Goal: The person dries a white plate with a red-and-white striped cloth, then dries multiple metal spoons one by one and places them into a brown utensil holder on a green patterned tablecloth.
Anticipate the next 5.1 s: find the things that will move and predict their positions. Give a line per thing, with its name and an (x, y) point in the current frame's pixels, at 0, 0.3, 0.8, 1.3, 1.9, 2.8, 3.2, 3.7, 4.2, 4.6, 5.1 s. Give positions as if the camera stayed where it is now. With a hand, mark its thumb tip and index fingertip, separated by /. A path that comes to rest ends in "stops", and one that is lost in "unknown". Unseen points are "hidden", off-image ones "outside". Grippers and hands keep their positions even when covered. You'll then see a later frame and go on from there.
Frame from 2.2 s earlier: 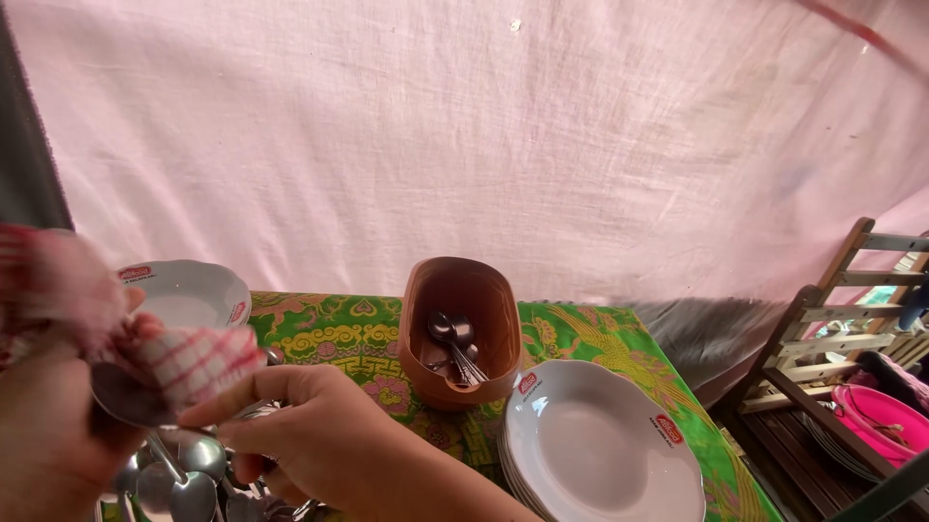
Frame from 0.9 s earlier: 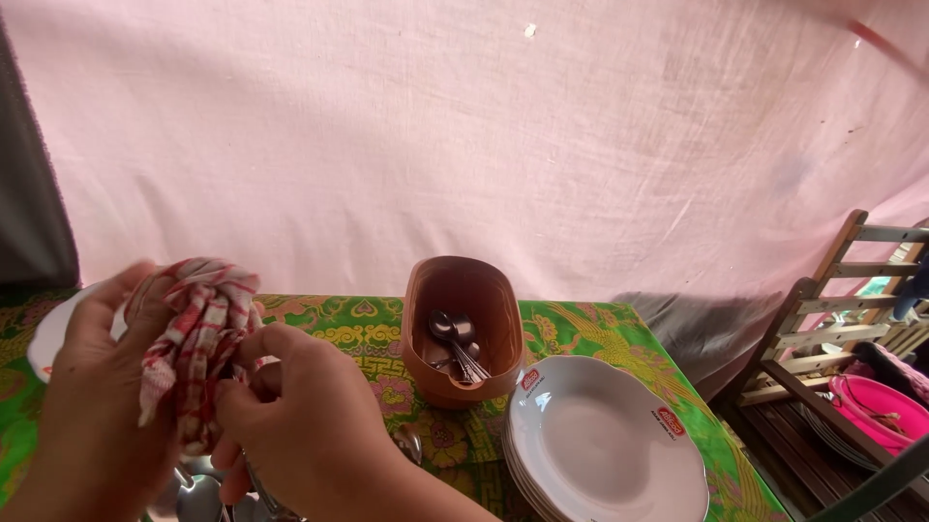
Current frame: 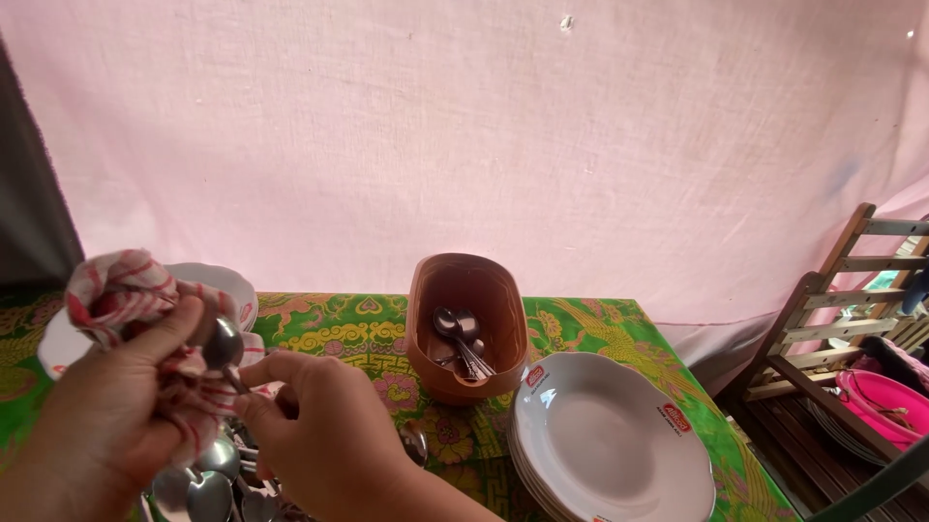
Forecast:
red-and-white striped cloth: (145, 319) (147, 353) (174, 328) (116, 324) (172, 346) (132, 324) (148, 328) (136, 329) (131, 331) (137, 331) (142, 340)
metal spoon: (232, 374) (225, 390) (219, 386) (192, 370) (240, 361) (210, 372) (225, 378) (209, 374) (206, 373) (212, 376) (223, 381)
left hand: (185, 310)/(196, 303) (178, 312)/(192, 316) (174, 316)/(148, 304) (145, 311)/(109, 260) (187, 323)/(202, 314) (150, 320)/(169, 322) (166, 309)/(178, 283) (159, 303)/(162, 279) (152, 316)/(168, 307) (167, 300)/(171, 286) (164, 310)/(179, 296)
right hand: (247, 414)/(239, 392) (249, 427)/(242, 406) (246, 420)/(232, 402) (218, 403)/(211, 383) (256, 382)/(246, 365) (224, 401)/(227, 381) (222, 400)/(233, 384) (221, 395)/(228, 384) (218, 395)/(229, 390) (221, 398)/(229, 387) (225, 405)/(235, 398)

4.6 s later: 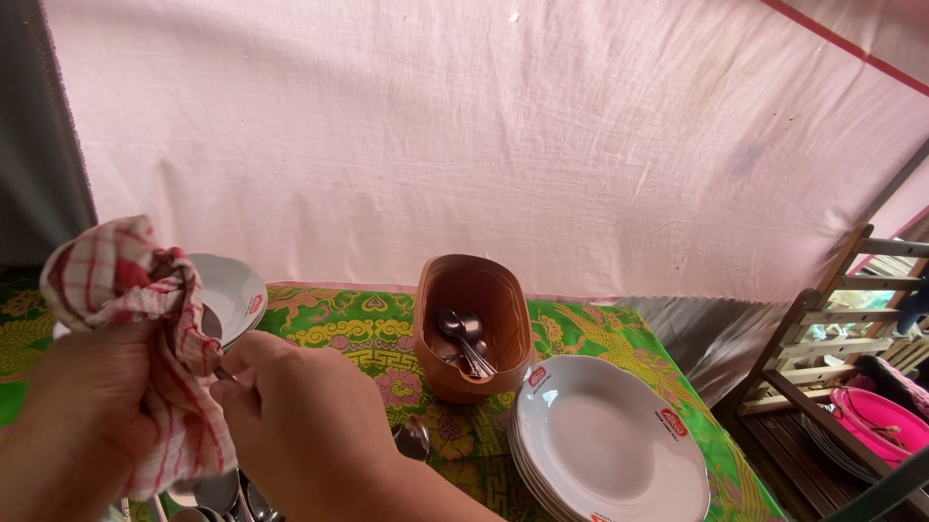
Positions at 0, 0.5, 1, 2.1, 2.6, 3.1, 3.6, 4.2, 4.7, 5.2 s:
red-and-white striped cloth: (145, 319) (149, 328) (170, 337) (179, 326) (161, 332) (170, 350) (174, 339) (195, 337) (189, 325) (168, 326)
metal spoon: (221, 368) (230, 373) hidden (265, 379) (261, 389) (264, 397) (229, 333) (284, 381) (243, 357) (234, 360)
left hand: (177, 289)/(181, 276) (172, 299)/(188, 286) (205, 320)/(216, 294) (204, 332)/(231, 298) (181, 297)/(219, 309) (180, 303)/(202, 320) (190, 313)/(204, 283) (204, 341)/(224, 309) (221, 316)/(212, 293) (193, 336)/(204, 288)
right hand: (232, 391)/(239, 380) (236, 398)/(245, 392) (255, 396)/(253, 385) (271, 351)/(269, 361) (263, 358)/(247, 364) (257, 363)/(256, 385) (262, 346)/(256, 366) (245, 379)/(253, 402) (254, 386)/(263, 393) (250, 389)/(263, 403)

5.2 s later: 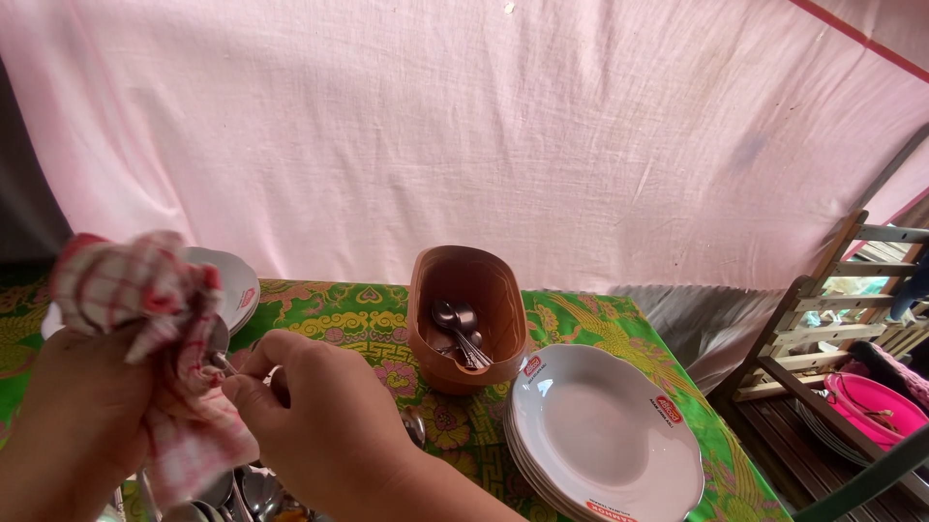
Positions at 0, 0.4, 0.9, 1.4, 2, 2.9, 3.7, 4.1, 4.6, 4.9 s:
red-and-white striped cloth: (157, 331) (175, 349) (168, 410) (193, 437) (197, 406) (190, 403) (181, 351) (207, 377) (176, 380) (168, 374)
metal spoon: (225, 362) (243, 372) (276, 380) (281, 380) (281, 384) (266, 381) hidden hidden hidden hidden
left hand: (184, 339)/(193, 290) (176, 345)/(197, 324) (193, 423)/(245, 363) (232, 372)/(227, 435) (216, 382)/(233, 363) (219, 359)/(249, 348) (205, 349)/(225, 319) (207, 348)/(217, 316) (182, 348)/(209, 336) (186, 372)/(225, 358)
right hand: (240, 391)/(254, 405) (263, 394)/(277, 405) (296, 422)/(321, 419) (299, 435)/(330, 426) (287, 412)/(327, 405) (276, 402)/(311, 395) (273, 395)/(285, 397) (300, 390)/(301, 363) (248, 415)/(258, 420) (217, 408)/(222, 412)

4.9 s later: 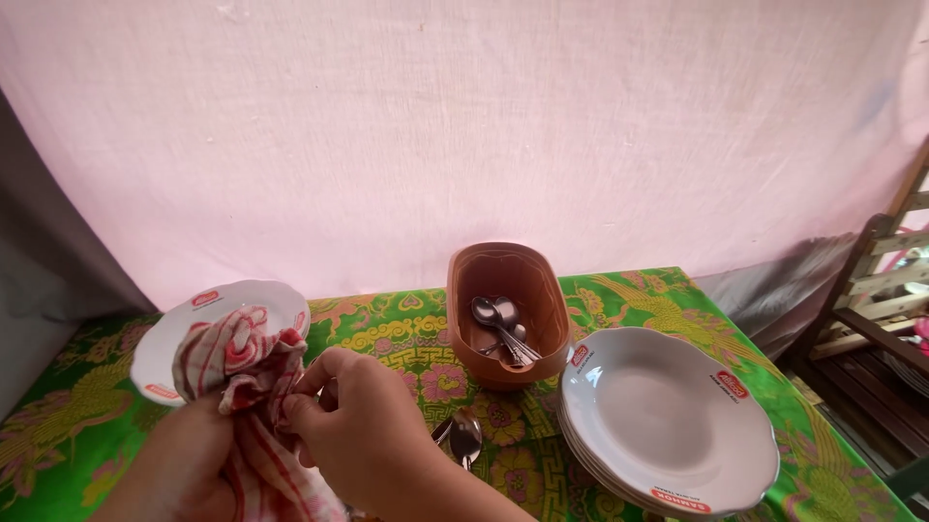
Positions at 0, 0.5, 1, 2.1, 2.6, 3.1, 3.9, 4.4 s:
red-and-white striped cloth: (250, 384) (290, 369) (302, 366) (267, 335) (356, 411) (306, 390) (289, 383) (254, 329)
metal spoon: hidden hidden (313, 315) (330, 374) hidden hidden (367, 376) (319, 329)
left hand: (265, 381)/(296, 364) (298, 347)/(329, 329) (294, 354)/(312, 353) (283, 322)/(296, 307) (346, 358)/(365, 388) (346, 371)/(338, 407) (308, 326)/(332, 345) (262, 296)/(268, 278)
right hand: (296, 411)/(300, 414) (319, 371)/(317, 371) (321, 368)/(317, 362) (338, 404)/(352, 401) (411, 379)/(401, 387) (405, 368)/(399, 373) (386, 354)/(389, 365) (343, 368)/(351, 353)

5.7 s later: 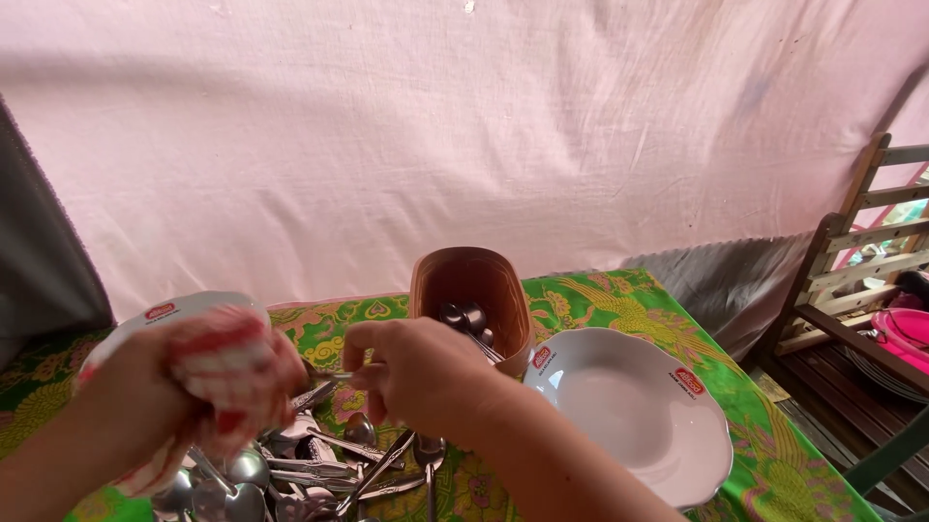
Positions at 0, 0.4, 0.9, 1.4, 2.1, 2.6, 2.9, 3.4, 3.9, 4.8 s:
red-and-white striped cloth: (225, 380) (245, 405) (219, 338) (207, 322) (228, 310) (203, 316) (222, 332) (201, 337) (179, 355) (208, 370)
metal spoon: (328, 377) (335, 379) (299, 356) (303, 361) (307, 368) (282, 377) (297, 360) (295, 383) (256, 421) (283, 409)
left hand: (252, 325)/(268, 358) (258, 343)/(269, 360) (222, 293)/(228, 256) (246, 311)/(251, 317) (239, 295)/(272, 290) (231, 290)/(261, 307) (257, 327)/(305, 334) (202, 319)/(258, 326) (192, 343)/(201, 284) (211, 347)/(195, 310)
right hand: (352, 384)/(353, 388) (362, 376)/(362, 387) (325, 368)/(320, 369) (290, 402)/(283, 382) (314, 371)/(319, 390) (293, 366)/(305, 394) (304, 365)/(320, 379) (292, 388)/(307, 409) (275, 424)/(280, 442) (280, 432)/(285, 447)

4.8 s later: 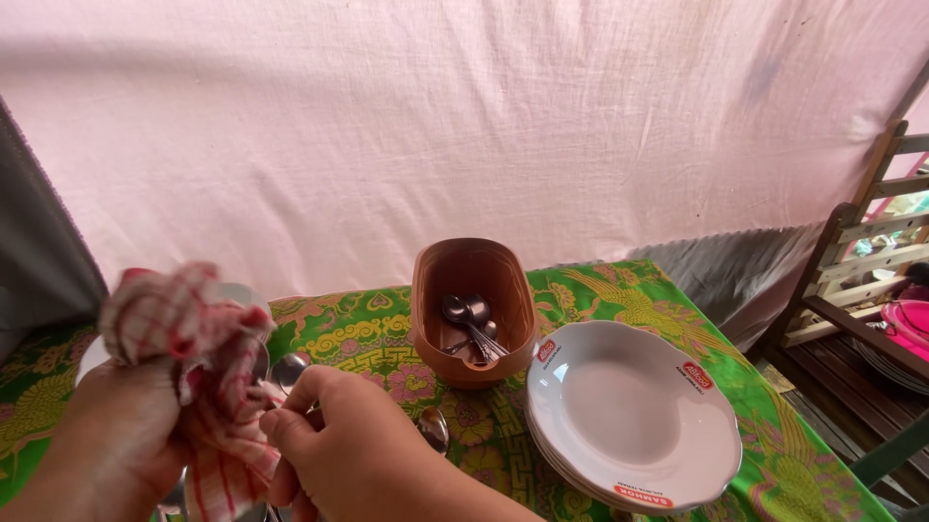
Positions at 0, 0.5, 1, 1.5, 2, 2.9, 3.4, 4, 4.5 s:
red-and-white striped cloth: (203, 362) (184, 369) (208, 370) (280, 445) (240, 426) (271, 439) (249, 430) (233, 436) (263, 441)
metal spoon: (279, 402) (268, 414) (284, 398) (322, 383) hidden hidden (300, 390) (304, 388) (308, 387)
left hand: (206, 338)/(189, 302) (205, 347)/(228, 334) (236, 366)/(254, 340) (268, 401)/(288, 410) (242, 414)/(276, 387) (271, 420)/(300, 412) (264, 380)/(257, 416) (228, 408)/(266, 380) (260, 391)/(279, 412)
right hand: (275, 424)/(281, 440) (269, 440)/(283, 456) (278, 425)/(284, 438) (339, 450)/(335, 442) (279, 407)/(290, 402) (302, 408)/(309, 404) (321, 401)/(313, 402) (328, 394)/(339, 392) (321, 397)/(333, 396)

